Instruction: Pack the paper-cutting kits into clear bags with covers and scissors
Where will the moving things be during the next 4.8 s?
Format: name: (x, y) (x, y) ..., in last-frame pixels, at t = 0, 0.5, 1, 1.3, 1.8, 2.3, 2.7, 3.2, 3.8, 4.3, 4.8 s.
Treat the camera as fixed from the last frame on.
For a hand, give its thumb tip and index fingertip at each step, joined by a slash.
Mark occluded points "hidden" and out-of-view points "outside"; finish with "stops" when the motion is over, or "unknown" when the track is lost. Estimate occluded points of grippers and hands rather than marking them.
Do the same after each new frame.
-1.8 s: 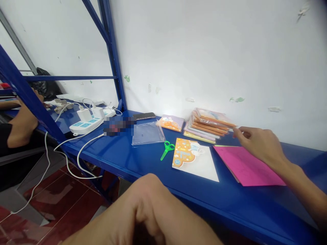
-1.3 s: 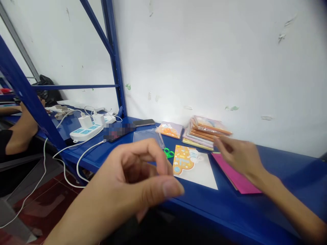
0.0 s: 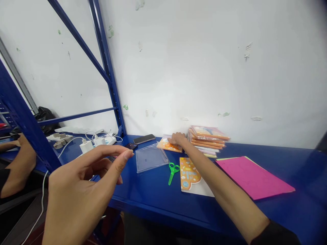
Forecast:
lavender paper stack: (171, 142) (172, 144) (169, 140) (167, 138) (172, 125) (197, 153) (204, 153) (235, 147) (254, 146) (220, 185) (243, 187)
orange and white folded cover: (168, 145) (167, 147) (165, 144) (164, 142) (165, 130) (181, 155) (189, 153) (217, 142) (232, 141) (201, 177) (181, 165)
clear plastic bag: (170, 144) (169, 146) (167, 142) (165, 140) (169, 126) (191, 155) (196, 157) (172, 156) (155, 159) stops
orange scissors: (169, 146) (167, 147) (165, 145) (164, 144) (166, 137) (177, 157) (185, 155) (204, 157) (218, 174) stops
left hand: (128, 152)/(125, 153) (133, 154)/(131, 157) (132, 155)/(132, 157) (141, 149)/(138, 152) (160, 148)/(157, 147) (177, 157)/(179, 166) (177, 157)/(178, 165) (161, 152)/(162, 155) (143, 152)/(137, 151) (201, 172)/(203, 191) (176, 158)/(173, 177)

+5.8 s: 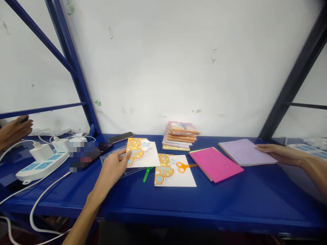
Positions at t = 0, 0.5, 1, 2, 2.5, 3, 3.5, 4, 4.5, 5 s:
lavender paper stack: (246, 152) (239, 158) stops
left hand: (132, 152)/(130, 151) (123, 150)/(122, 160) (111, 151)/(108, 162) (114, 152)/(111, 164) (115, 152)/(112, 163) (115, 152)/(113, 163) stops
right hand: (254, 150)/(251, 149) (248, 135)/(251, 142) (238, 142)/(242, 148) stops

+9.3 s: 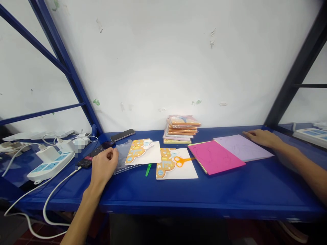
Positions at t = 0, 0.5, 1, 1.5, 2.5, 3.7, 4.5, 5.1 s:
right hand: (242, 132)/(244, 136) (242, 132)/(245, 136) (242, 132)/(244, 136) (242, 132)/(245, 136) (243, 132)/(245, 136) (243, 133)/(245, 136) (243, 132)/(245, 136) (245, 125)/(248, 131)

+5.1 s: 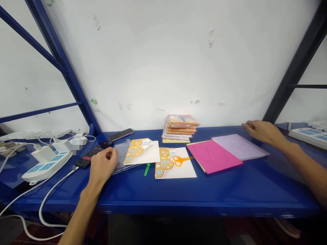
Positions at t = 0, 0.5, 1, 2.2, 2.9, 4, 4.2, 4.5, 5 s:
pink paper stack: (214, 156) (210, 157) (213, 156) (251, 216) (197, 172) (203, 170) (203, 170) (204, 173) (153, 147)
right hand: (243, 126)/(246, 131) (215, 174)/(212, 165) (199, 145)/(196, 144) (220, 181)/(221, 174) (205, 161)/(203, 154) (202, 164)/(208, 157) (201, 168)/(204, 158) (199, 169)/(200, 157) (180, 176)/(170, 151)

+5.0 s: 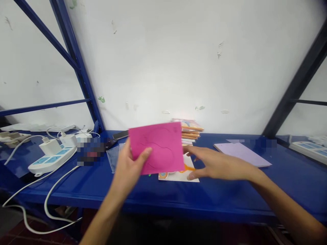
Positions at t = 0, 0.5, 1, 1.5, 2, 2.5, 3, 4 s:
orange and white folded cover: (142, 155) (136, 159) (144, 137) (190, 138) (179, 169) (200, 165) (215, 181) (114, 124)
pink paper stack: (157, 148) (83, 133) (100, 135) (155, 158) (170, 169) (186, 161) (203, 175) (89, 124)
left hand: (152, 146)/(144, 135) (82, 133)/(75, 130) (96, 136)/(89, 123) (142, 159)/(144, 157) (154, 171)/(166, 167) (170, 161)/(152, 136) (199, 181)/(183, 159) (105, 131)/(90, 124)
right hand: (187, 177)/(176, 153) (143, 161)/(123, 157) (141, 128)/(136, 121) (191, 126)/(192, 123) (182, 175)/(181, 151) (198, 160)/(197, 156) (208, 174)/(206, 171) (142, 156)/(159, 159)

